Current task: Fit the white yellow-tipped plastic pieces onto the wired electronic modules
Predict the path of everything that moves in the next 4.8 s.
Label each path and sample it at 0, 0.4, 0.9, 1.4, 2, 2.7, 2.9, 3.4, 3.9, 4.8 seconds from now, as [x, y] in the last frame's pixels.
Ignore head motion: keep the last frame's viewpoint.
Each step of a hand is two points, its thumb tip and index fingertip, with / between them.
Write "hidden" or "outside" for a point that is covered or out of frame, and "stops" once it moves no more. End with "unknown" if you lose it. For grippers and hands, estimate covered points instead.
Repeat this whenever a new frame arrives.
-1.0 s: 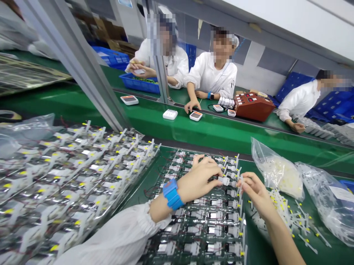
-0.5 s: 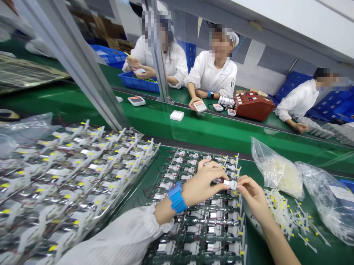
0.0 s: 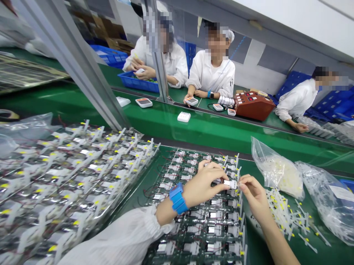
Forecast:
wired electronic module: [232, 185] [233, 185] [234, 187] [233, 183] [234, 186] [219, 191] hidden hidden hidden hidden
white yellow-tipped plastic piece: [238, 183] [239, 183] [240, 185] [240, 178] [240, 179] [225, 182] stops
left hand: [230, 189]/[229, 185] [232, 187]/[230, 186] [233, 188]/[232, 190] [233, 188]/[230, 183] [232, 191]/[231, 187] [218, 194]/[217, 191] [220, 193]/[217, 189] [218, 196]/[218, 192] [217, 210]/[216, 202] [219, 209]/[212, 198]
right hand: [241, 183]/[241, 186] [242, 184]/[242, 186] [244, 187]/[242, 189] [250, 185]/[243, 191] [242, 185]/[239, 194] [237, 187]/[233, 192] [237, 187]/[234, 191] [250, 203]/[246, 201] [257, 203]/[252, 206] [237, 182]/[233, 182]

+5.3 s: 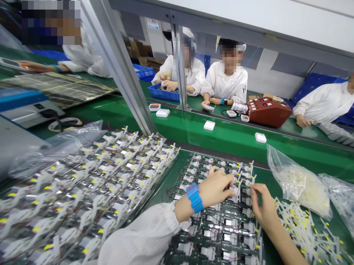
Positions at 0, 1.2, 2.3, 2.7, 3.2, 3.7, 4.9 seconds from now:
wired electronic module: [233, 196] [244, 190] [247, 193] [248, 192] [247, 193] stops
left hand: [236, 195]/[231, 189] [246, 198]/[245, 190] [247, 194]/[245, 200] [249, 197]/[247, 191] [249, 196]/[247, 193] [247, 196]/[245, 193] [245, 200]/[245, 196]
right hand: [253, 192]/[250, 188] [254, 194]/[253, 191] [256, 197]/[252, 194] [258, 195]/[255, 204] [254, 195]/[251, 203] [253, 194]/[250, 202] [254, 194]/[251, 204]

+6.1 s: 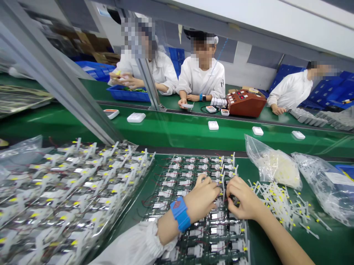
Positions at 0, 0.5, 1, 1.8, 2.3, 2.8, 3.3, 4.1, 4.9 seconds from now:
wired electronic module: [218, 200] [217, 196] [216, 193] [216, 193] [216, 193] hidden hidden hidden hidden
wired electronic module: hidden hidden hidden hidden hidden [224, 200] [226, 182] [227, 182] [226, 186]
white yellow-tipped plastic piece: hidden hidden hidden hidden hidden [239, 175] [235, 180] [236, 182] [234, 186]
left hand: [217, 205]/[216, 201] [213, 220]/[212, 221] [208, 221]/[212, 225] [210, 224]/[214, 217] [210, 224]/[211, 214] [217, 202]/[217, 199] [220, 184]/[218, 185] [219, 184]/[217, 186] [219, 185]/[217, 188]
right hand: [232, 200]/[229, 201] [236, 193]/[232, 193] [245, 176]/[246, 185] [252, 179]/[253, 184] [253, 182]/[252, 185] [243, 177]/[241, 178] [236, 184]/[236, 183] [237, 183]/[236, 187] [235, 186]/[234, 192]

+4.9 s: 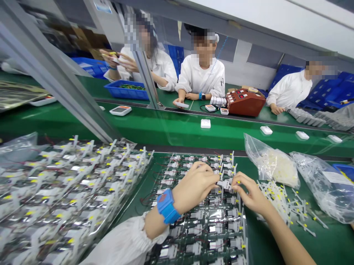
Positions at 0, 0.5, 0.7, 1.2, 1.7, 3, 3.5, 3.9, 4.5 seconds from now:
wired electronic module: [225, 184] [224, 191] [225, 191] [227, 187] [227, 188] hidden hidden [215, 212] [215, 212]
white yellow-tipped plastic piece: [233, 184] [233, 188] [234, 187] [239, 184] [239, 183] [225, 205] [224, 206] stops
left hand: [218, 184]/[216, 187] [218, 188]/[217, 192] [220, 189]/[220, 191] [224, 188]/[223, 186] [224, 189]/[224, 186] [214, 216]/[215, 208] [215, 180]/[199, 201] [225, 195]/[217, 218] outside
right hand: [234, 185]/[233, 190] [232, 193]/[232, 198] [232, 191]/[232, 197] [237, 186]/[236, 192] [237, 186]/[236, 191] [230, 222]/[233, 218] [223, 228]/[226, 220] [233, 190]/[233, 192] [238, 189]/[234, 190]

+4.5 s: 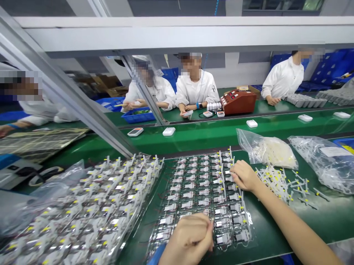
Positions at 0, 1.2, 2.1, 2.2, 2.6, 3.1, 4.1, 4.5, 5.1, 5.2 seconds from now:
wired electronic module: [220, 211] [220, 211] [205, 216] [203, 218] [202, 221] [201, 222] [203, 219] [204, 219] [209, 220] [209, 220]
white yellow-tipped plastic piece: hidden [243, 178] [217, 212] [216, 214] [211, 216] [208, 218] [209, 214] [205, 206] [209, 206] [210, 206]
left hand: [213, 220]/[209, 259] [212, 211]/[213, 220] [194, 215]/[194, 228] [193, 218]/[194, 221] [197, 226]/[200, 223] [197, 229]/[198, 224] [195, 232]/[202, 224] [198, 225]/[202, 215] [201, 225]/[205, 224] [200, 224]/[205, 220]
right hand: [232, 174]/[230, 176] [252, 179]/[248, 181] [217, 218]/[213, 213] [214, 220]/[211, 214] [211, 220]/[206, 215] [210, 220]/[204, 216] [209, 211]/[216, 231] [210, 213]/[214, 230] [214, 219]/[215, 235] [217, 216]/[217, 232]

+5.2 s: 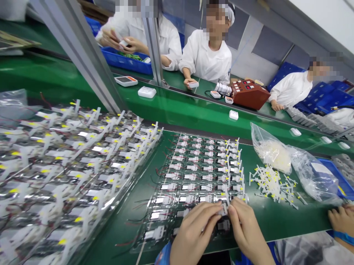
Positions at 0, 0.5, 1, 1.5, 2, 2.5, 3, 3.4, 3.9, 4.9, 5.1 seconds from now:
wired electronic module: [223, 210] [210, 197] [222, 198] stops
white yellow-tipped plastic piece: [226, 197] [215, 186] [226, 191] [230, 192] [232, 195] stops
wired electronic module: [223, 211] [223, 211] [223, 211] [223, 211] [223, 211] [223, 211] [223, 211] [219, 210] [228, 217] [227, 215] [226, 214]
white yellow-tipped plastic piece: hidden hidden hidden hidden hidden hidden [268, 198] [258, 198] [238, 205] [237, 202] [235, 202]
left hand: [217, 214]/[224, 211] [204, 203]/[214, 191] [213, 206]/[225, 200] [212, 207]/[225, 200] [211, 210]/[219, 199] [220, 214]/[222, 212] [221, 212]/[222, 213] [212, 215]/[218, 212] [219, 218]/[224, 214] stops
right hand: [230, 208]/[227, 222] [236, 202]/[228, 201] [242, 202]/[239, 203] [238, 202]/[234, 202] [261, 198]/[257, 195] [259, 199]/[257, 195] [266, 201]/[264, 199] [260, 212]/[258, 209] [238, 213]/[235, 209] stops

